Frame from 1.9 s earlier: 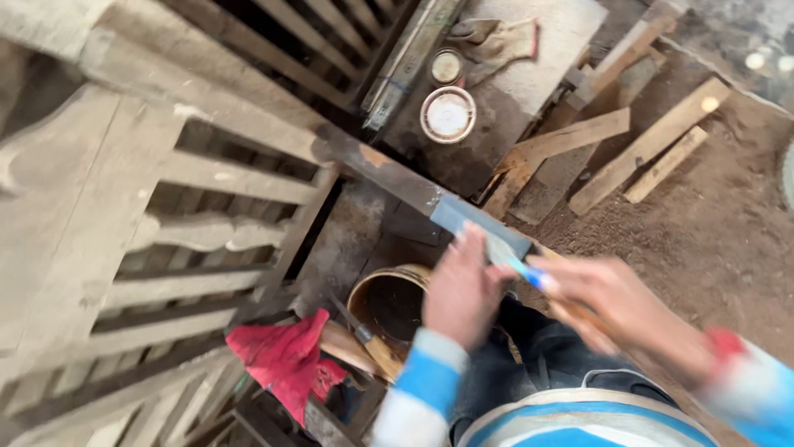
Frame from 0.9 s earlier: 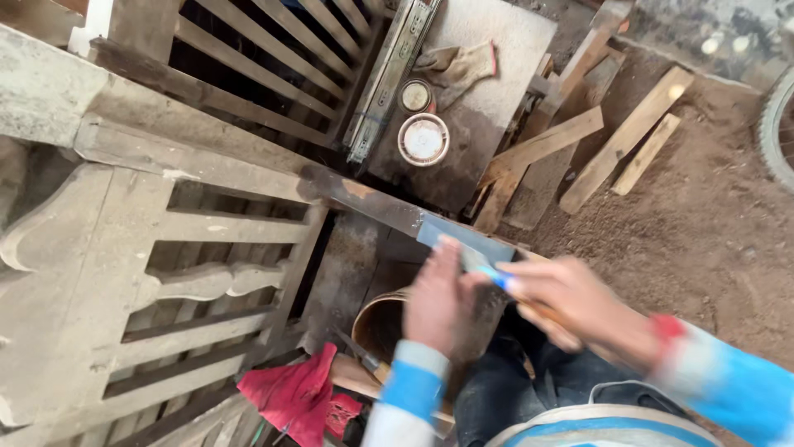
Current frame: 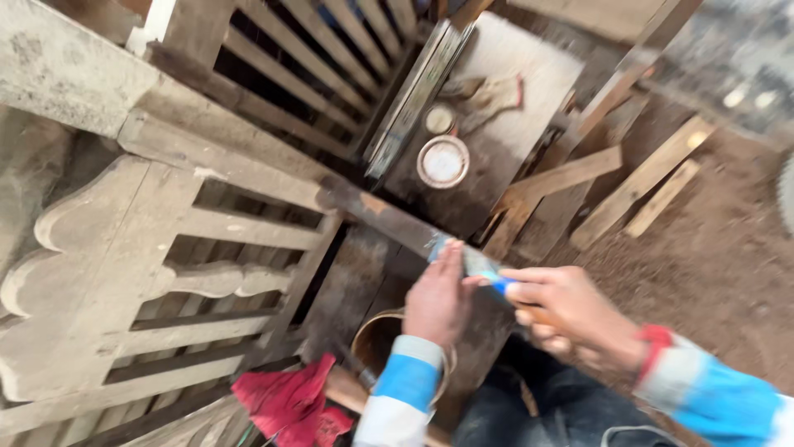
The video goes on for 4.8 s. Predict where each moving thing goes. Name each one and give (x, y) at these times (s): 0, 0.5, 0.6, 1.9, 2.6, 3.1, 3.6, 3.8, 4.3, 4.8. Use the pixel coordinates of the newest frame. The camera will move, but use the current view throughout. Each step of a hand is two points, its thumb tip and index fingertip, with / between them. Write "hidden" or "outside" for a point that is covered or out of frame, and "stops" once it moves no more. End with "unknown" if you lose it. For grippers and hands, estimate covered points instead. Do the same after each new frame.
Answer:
wide chisel with blue collar and wooden handle: (499, 284) (496, 275) (507, 288) (588, 353) (499, 288) (516, 290) (594, 345) (588, 350) (519, 297) (530, 302)
left hand: (486, 272)/(463, 238) (476, 266)/(454, 233) (487, 288)/(464, 252) (555, 343)/(519, 298) (479, 291)/(466, 262) (488, 290)/(469, 260) (565, 339)/(526, 295) (568, 344)/(529, 298) (491, 298)/(480, 260) (493, 299)/(486, 267)
right hand: (515, 290)/(498, 281) (515, 282)/(498, 276) (528, 300)/(509, 289) (567, 330)/(540, 316) (518, 302)/(497, 292) (533, 308)/(518, 297) (609, 375)/(599, 361) (608, 362)/(597, 346) (541, 310)/(517, 292) (542, 303)/(525, 291)

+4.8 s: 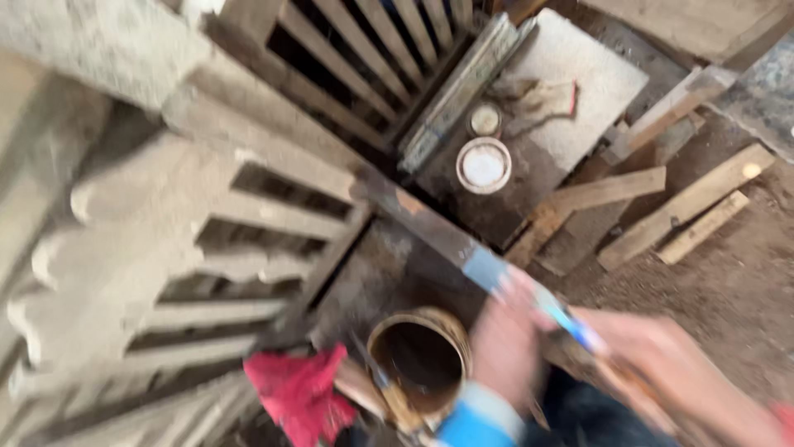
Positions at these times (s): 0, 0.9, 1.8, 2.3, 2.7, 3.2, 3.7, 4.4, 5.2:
wide chisel with blue collar and wooden handle: (571, 325) (630, 375) (565, 318) (554, 295) (553, 294) (575, 322) (590, 345) (523, 309) (623, 400)
left hand: (530, 316)/(527, 281) (601, 356)/(574, 314) (525, 313)/(518, 276) (530, 287)/(512, 254) (516, 281)/(506, 270) (538, 313)/(521, 284) (544, 345)/(533, 301) (503, 302)/(483, 267) (552, 364)/(544, 323)
right hand: (586, 330)/(566, 313) (650, 381)/(631, 360) (593, 333)/(570, 317) (576, 304)/(559, 293) (582, 318)/(559, 306) (607, 334)/(579, 315) (615, 361)/(594, 344) (548, 319)/(533, 304) (627, 389)/(607, 370)

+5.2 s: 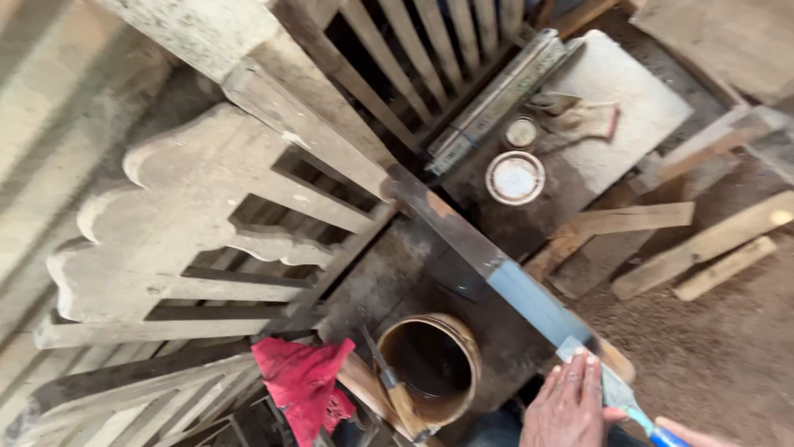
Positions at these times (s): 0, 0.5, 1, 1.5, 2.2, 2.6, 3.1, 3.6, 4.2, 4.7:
wide chisel with blue collar and wooden handle: (649, 428) (653, 422) (628, 397) (548, 328) (551, 401) (604, 393) (530, 406) (556, 409) (622, 378) (568, 321)
left hand: (577, 383)/(574, 341) (620, 398)/(590, 350) (581, 365)/(569, 327) (468, 306)/(422, 262) (395, 329)/(430, 340) (440, 329)/(444, 333) (473, 391)/(478, 371) (437, 326)/(443, 330) (601, 373)/(575, 323) (537, 311)/(531, 273)
right hand: (653, 418)/(631, 396) (651, 401)/(626, 383) (653, 386)/(621, 366) (585, 347)/(551, 316) (608, 418)/(561, 365) (634, 421)/(615, 380) (552, 421)/(541, 403) (579, 422)/(563, 390) (669, 403)/(635, 371) (595, 333)/(568, 324)

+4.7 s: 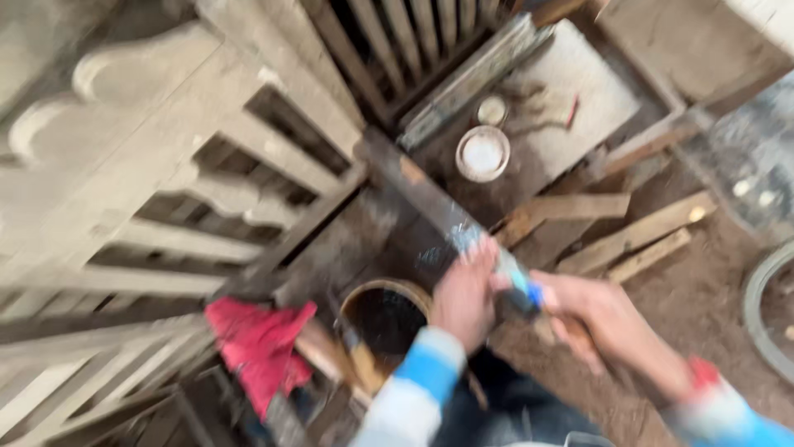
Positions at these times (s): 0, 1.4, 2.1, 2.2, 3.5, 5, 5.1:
wide chisel with blue collar and wooden handle: (526, 288) (586, 366) (524, 286) (553, 331) (543, 329) (588, 364) (530, 297)
left hand: (498, 281)/(494, 244) (547, 343)/(536, 305) (496, 280)/(493, 247) (514, 316)/(516, 287) (514, 330)/(513, 311) (548, 332)/(529, 304) (489, 305)/(492, 267)
right hand: (551, 297)/(526, 291) (570, 333)/(550, 322) (547, 298)/(529, 287) (577, 347)/(559, 329) (570, 342)/(541, 320) (608, 375)/(585, 343) (555, 309)/(536, 306)

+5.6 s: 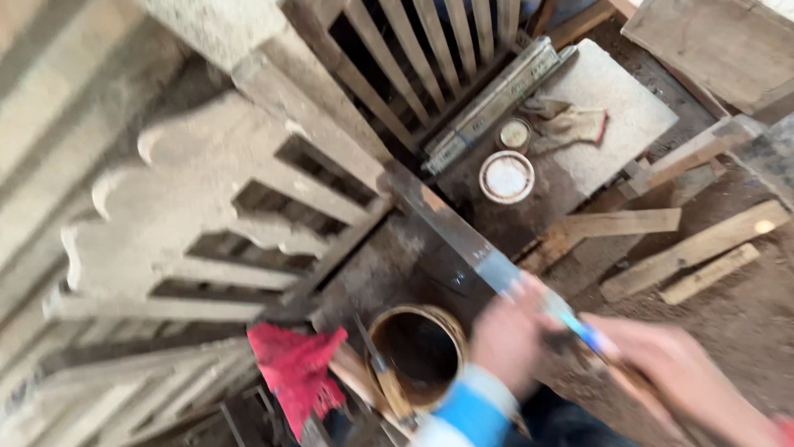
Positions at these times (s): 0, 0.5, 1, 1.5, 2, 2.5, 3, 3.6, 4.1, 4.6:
wide chisel with blue collar and wooden handle: (582, 330) (596, 353) (619, 373) (623, 387) (630, 403) (623, 417) (604, 409) (601, 418) (596, 419) (602, 415)
left hand: (536, 326)/(534, 293) (547, 325)/(548, 295) (566, 346)/(559, 315) (583, 367)/(568, 322) (573, 377)/(562, 324) (574, 384)/(555, 336) (573, 392)/(549, 342) (562, 391)/(553, 343) (546, 389)/(540, 340) (560, 387)/(554, 340)
right hand: (604, 346)/(588, 333) (614, 364)/(592, 345) (617, 356)/(596, 336) (646, 391)/(621, 365) (636, 415)/(618, 377) (639, 408)/(617, 394) (621, 431)/(607, 400) (612, 434)/(601, 415) (595, 428)/(583, 413) (611, 429)/(595, 407)

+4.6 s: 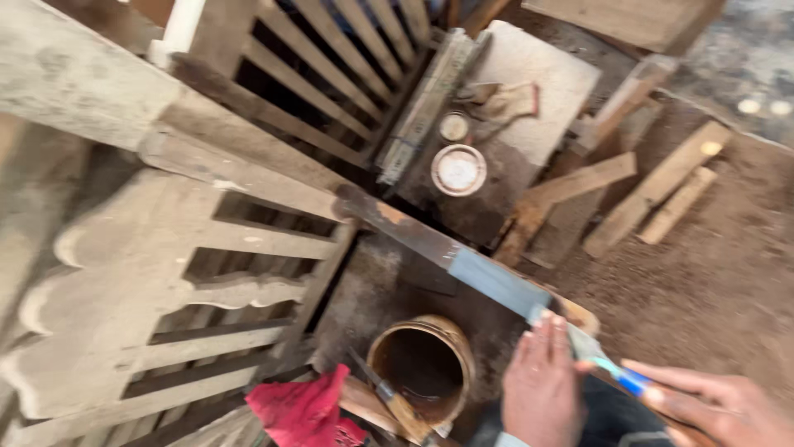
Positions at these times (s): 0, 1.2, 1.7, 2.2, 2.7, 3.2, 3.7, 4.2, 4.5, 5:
wide chisel with blue collar and wooden handle: (618, 374) (528, 308) (573, 327) (546, 310) (539, 345) (555, 373) (593, 352) (516, 375) (510, 376) (587, 333)
left hand: (570, 359)/(550, 314) (507, 318)/(485, 284) (522, 341)/(517, 289) (505, 323)/(505, 289) (445, 314)/(430, 286) (410, 341)/(451, 341) (435, 331)/(448, 329) (461, 387)/(461, 361) (441, 369)/(428, 348) (451, 343)/(462, 311)
right hand: (631, 385)/(612, 367) (545, 324)/(527, 316) (597, 340)/(579, 329) (561, 311)/(540, 313) (593, 348)/(538, 315) (612, 364)/(560, 331) (604, 357)/(583, 335) (537, 378)/(527, 370) (535, 385)/(524, 372) (621, 359)/(604, 322)

